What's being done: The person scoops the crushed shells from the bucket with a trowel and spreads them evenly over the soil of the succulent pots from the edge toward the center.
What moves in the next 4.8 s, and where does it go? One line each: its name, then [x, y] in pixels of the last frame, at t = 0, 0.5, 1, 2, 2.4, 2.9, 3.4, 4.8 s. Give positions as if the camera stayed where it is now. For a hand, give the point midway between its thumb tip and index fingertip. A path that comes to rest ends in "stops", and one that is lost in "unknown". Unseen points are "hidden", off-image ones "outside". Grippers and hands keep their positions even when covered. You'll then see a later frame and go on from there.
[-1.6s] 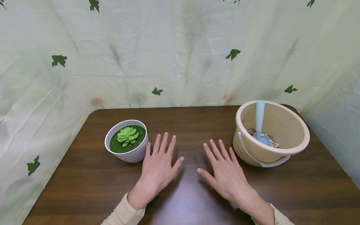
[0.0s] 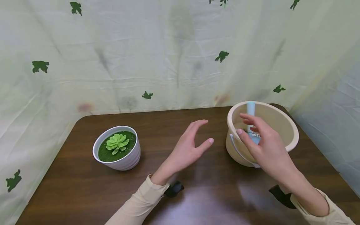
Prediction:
light blue trowel: [251, 125] [251, 125] [250, 126] [255, 118] [251, 124] [254, 129] [255, 129] [276, 118]
left hand: [206, 130] [224, 123] [233, 122] stops
right hand: [233, 124] [248, 111] [244, 107] [260, 108] [252, 113] [251, 116] [252, 115] [286, 106]

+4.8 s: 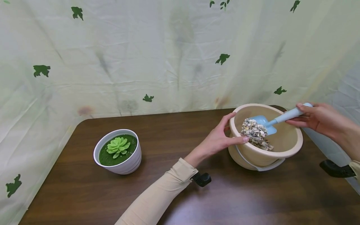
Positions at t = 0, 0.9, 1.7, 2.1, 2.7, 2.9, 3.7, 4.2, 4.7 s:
light blue trowel: [277, 120] [275, 118] [267, 117] [259, 116] [247, 114] [242, 114] [219, 120] [201, 121] [181, 129]
left hand: [236, 125] [234, 125] [217, 136] [203, 150] [167, 169] [149, 175] [92, 168] [101, 153] [105, 150]
right hand: [288, 108] [295, 109] [289, 109] [281, 108] [271, 107] [265, 108] [242, 111] [221, 111] [200, 116]

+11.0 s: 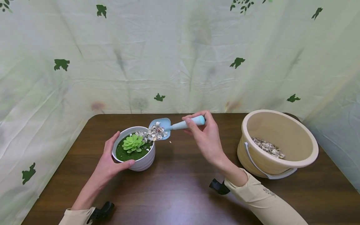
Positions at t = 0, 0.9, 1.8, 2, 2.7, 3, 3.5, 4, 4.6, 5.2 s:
right hand: [183, 119] [180, 120] [182, 121] [182, 121] [180, 121] [179, 121] [177, 119] [177, 120] [176, 121] [173, 127]

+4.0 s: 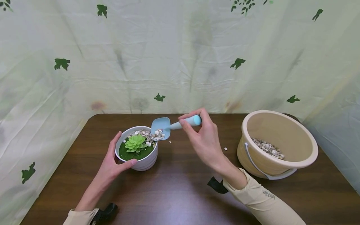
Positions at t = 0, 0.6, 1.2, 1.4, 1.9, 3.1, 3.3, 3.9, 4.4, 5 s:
light blue trowel: [173, 126] [172, 127] [171, 129] [172, 130] [172, 129] [179, 128] [183, 126] [205, 121] [235, 118] [277, 110]
left hand: [123, 145] [124, 145] [124, 145] [125, 144] [124, 145] [124, 144] [123, 146] [116, 174] [142, 187] [178, 177]
right hand: [178, 120] [176, 122] [173, 128] [174, 128] [176, 131] [192, 126] [197, 121] [224, 113] [259, 106] [306, 99]

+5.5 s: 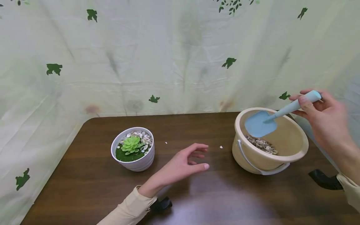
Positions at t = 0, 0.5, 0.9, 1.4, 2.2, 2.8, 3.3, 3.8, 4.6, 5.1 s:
light blue trowel: [279, 114] [271, 120] [271, 124] [265, 134] [264, 132] [280, 131] [290, 129] [283, 125] [255, 127] [237, 127]
left hand: [204, 156] [232, 131] [241, 127] [242, 127] [242, 127] [242, 127] [241, 127] [233, 129] [204, 153] [173, 174]
right hand: [292, 97] [273, 105] [270, 114] [261, 121] [270, 117] [300, 120] [313, 119] [309, 119] [280, 118] [260, 117]

